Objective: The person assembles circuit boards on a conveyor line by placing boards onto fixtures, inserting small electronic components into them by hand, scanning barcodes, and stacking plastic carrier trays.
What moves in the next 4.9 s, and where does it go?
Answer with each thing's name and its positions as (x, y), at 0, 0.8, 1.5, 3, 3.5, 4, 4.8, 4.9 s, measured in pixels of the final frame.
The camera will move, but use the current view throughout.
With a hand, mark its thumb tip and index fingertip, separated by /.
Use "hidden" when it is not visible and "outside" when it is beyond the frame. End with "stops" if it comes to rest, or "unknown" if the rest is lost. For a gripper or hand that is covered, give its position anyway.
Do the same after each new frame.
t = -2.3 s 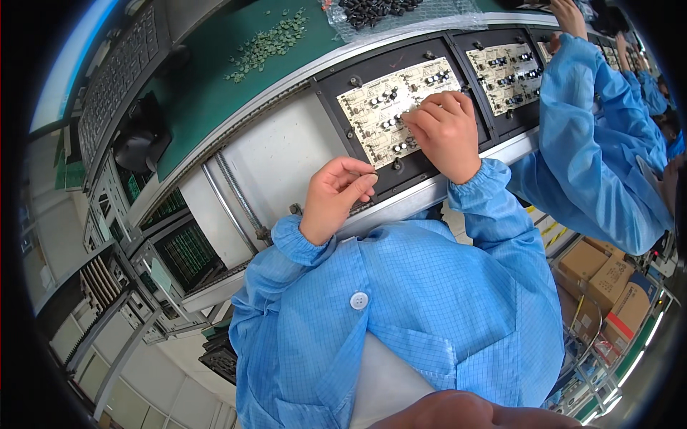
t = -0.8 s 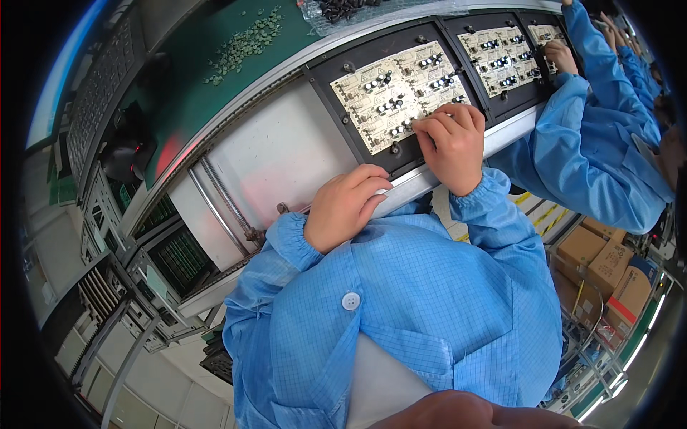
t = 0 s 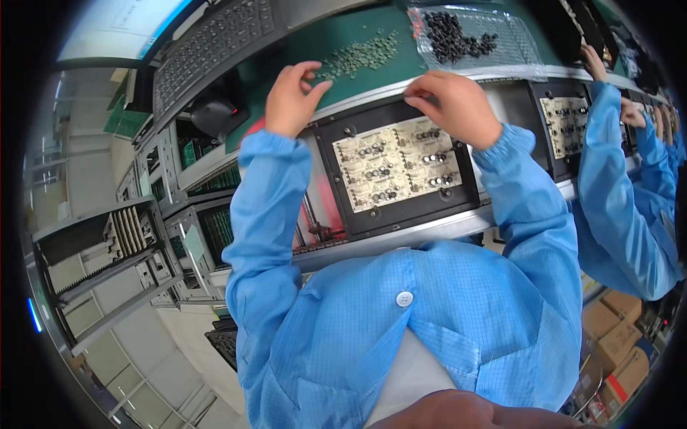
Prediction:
left hand: (328, 87)/(320, 73) (297, 76)/(302, 73) (317, 143)/(322, 135) (349, 178)/(352, 174) (350, 178)/(354, 175) (350, 177)/(349, 152) (309, 186)/(293, 169) (265, 210)/(250, 202)
right hand: (413, 101)/(413, 92) (367, 75)/(366, 70) (358, 153)/(357, 151) (376, 153)/(373, 141) (374, 167)/(373, 161) (370, 194)/(371, 190) (380, 185)/(379, 182) (386, 180)/(383, 174)

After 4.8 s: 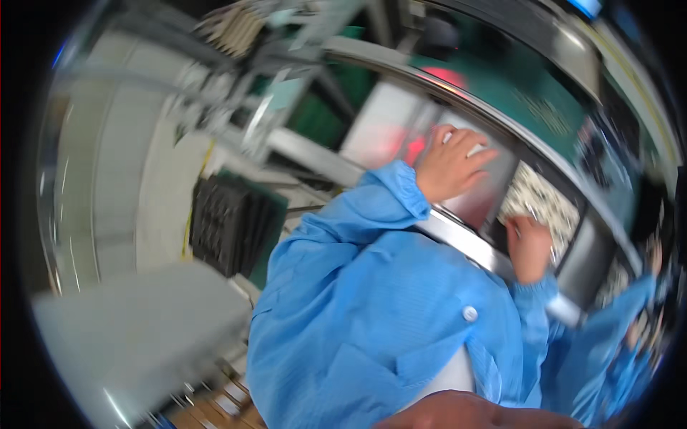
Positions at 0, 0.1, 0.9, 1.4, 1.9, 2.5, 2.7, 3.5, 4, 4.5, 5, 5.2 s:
black plastic carrier tray: (216, 224) (216, 224) (339, 130) (435, 140) (451, 151) (454, 157) (459, 156) (459, 158) (462, 159) (468, 163) stops
cream circuit board panel: hidden hidden hidden hidden (217, 33) (240, 24) (323, 38) (390, 58) (402, 67) (482, 161) (476, 161) (467, 158)
left hand: (477, 174)/(489, 152) (424, 149)/(426, 130) (355, 175)/(377, 156) (390, 136)/(387, 104) (233, 52)/(236, 54) (244, 44)/(243, 39) (306, 68)/(312, 47) (402, 82)/(395, 62) (413, 96)/(409, 75) (451, 203)/(481, 203) (159, 359)/(74, 363) (185, 262)/(125, 266)
right hand: (511, 224)/(513, 221) (517, 225)/(521, 219) (432, 215)/(440, 181) (449, 209)/(450, 202) (472, 222)/(476, 222) (473, 213)/(478, 218) (475, 213)/(479, 217) (474, 208)/(478, 214) (477, 204)/(480, 202) (510, 211)/(522, 189) (507, 209)/(517, 191) (504, 202)/(512, 182)

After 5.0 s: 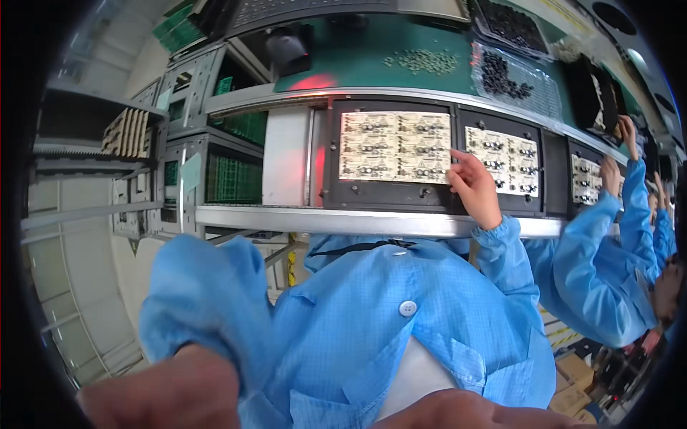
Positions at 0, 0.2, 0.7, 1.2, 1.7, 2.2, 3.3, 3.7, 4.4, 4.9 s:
right hand: (448, 175)/(450, 153) (442, 170)/(441, 147) (434, 189)/(438, 179) (435, 173)/(442, 174) (447, 159)/(448, 157) (449, 132)/(446, 119) (422, 124)/(427, 117) (429, 116)/(433, 115) (475, 80)/(474, 75) (469, 101)/(458, 98)

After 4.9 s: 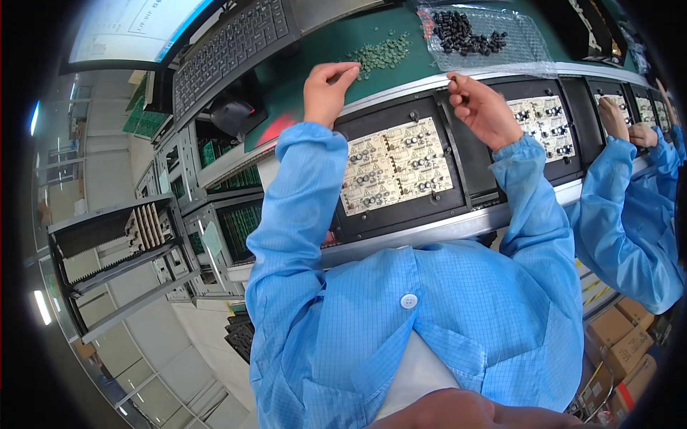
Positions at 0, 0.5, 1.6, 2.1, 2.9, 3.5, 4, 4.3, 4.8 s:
left hand: (355, 70)/(356, 66) (363, 94)/(362, 92) (325, 103)/(319, 99) (320, 100)/(319, 93) (354, 147)/(360, 141) (393, 174)/(395, 168) (397, 175)/(402, 174) (399, 175)/(406, 173) (372, 156)/(377, 142)
right hand: (460, 76)/(446, 76) (449, 99)/(436, 96) (440, 106)/(430, 101) (434, 137)/(430, 128) (439, 143)/(438, 134) (441, 141)/(435, 135) (467, 115)/(452, 115) (464, 117)/(451, 127) (432, 165)/(427, 157)

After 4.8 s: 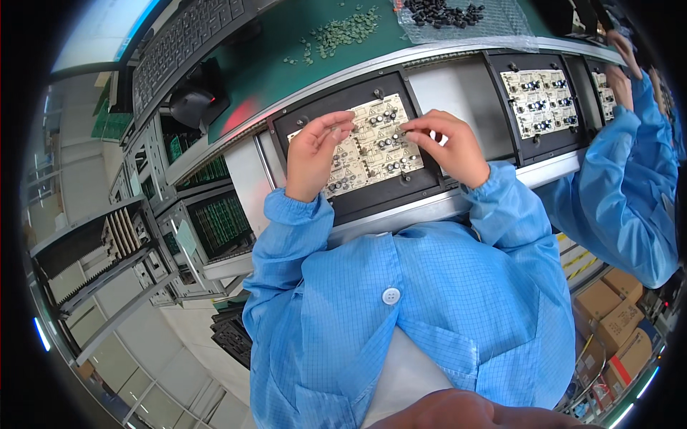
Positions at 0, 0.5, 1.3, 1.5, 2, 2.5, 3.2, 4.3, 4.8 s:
left hand: (339, 130)/(345, 114) (335, 130)/(339, 110) (328, 132)/(332, 123) (328, 132)/(332, 124) (346, 155)/(348, 150) (371, 175)/(375, 174) (356, 158)/(362, 148) (258, 107)/(266, 96) (277, 127)/(283, 116)
right hand: (413, 137)/(406, 128) (416, 144)/(416, 137) (418, 139)/(417, 134) (417, 140)/(414, 135) (428, 22)/(434, 20) (448, 78)/(435, 75) (435, 88)/(423, 85) (438, 165)/(436, 156) (428, 157)/(423, 140)

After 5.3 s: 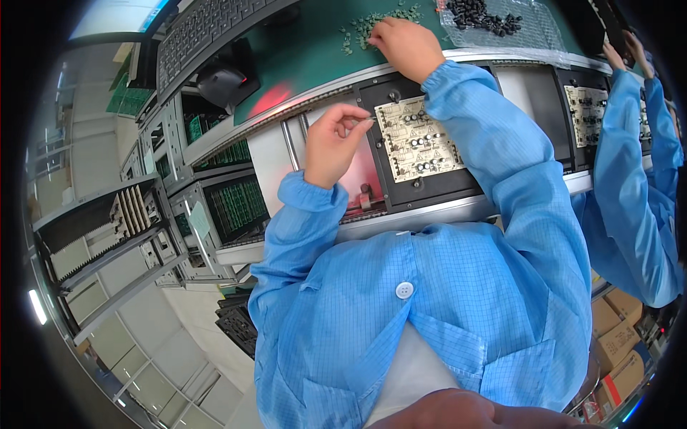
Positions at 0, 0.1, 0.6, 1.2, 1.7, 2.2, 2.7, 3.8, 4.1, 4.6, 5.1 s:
black plastic carrier tray: (237, 329) (237, 329) (237, 329) (237, 329) (237, 329) (237, 329) (237, 329) (285, 167) (300, 162) (318, 160) (310, 160)
left hand: (367, 124)/(364, 115) (376, 128)/(375, 121) (383, 131)/(390, 127) (367, 136)/(367, 119) (387, 157)/(388, 148) (406, 172)/(412, 167) (267, 219)/(255, 214) (309, 196)/(303, 175) (262, 196)/(240, 183) (297, 224)/(278, 200) (299, 209)/(280, 194)
right hand: (373, 43)/(379, 38) (387, 42)/(392, 39) (437, 95)/(433, 87) (411, 149)/(411, 143) (414, 150)/(412, 144) (431, 128)/(431, 122) (407, 182)/(397, 171) (360, 165)/(355, 130) (365, 173)/(360, 136) (420, 205)/(401, 183) (414, 214)/(393, 176)

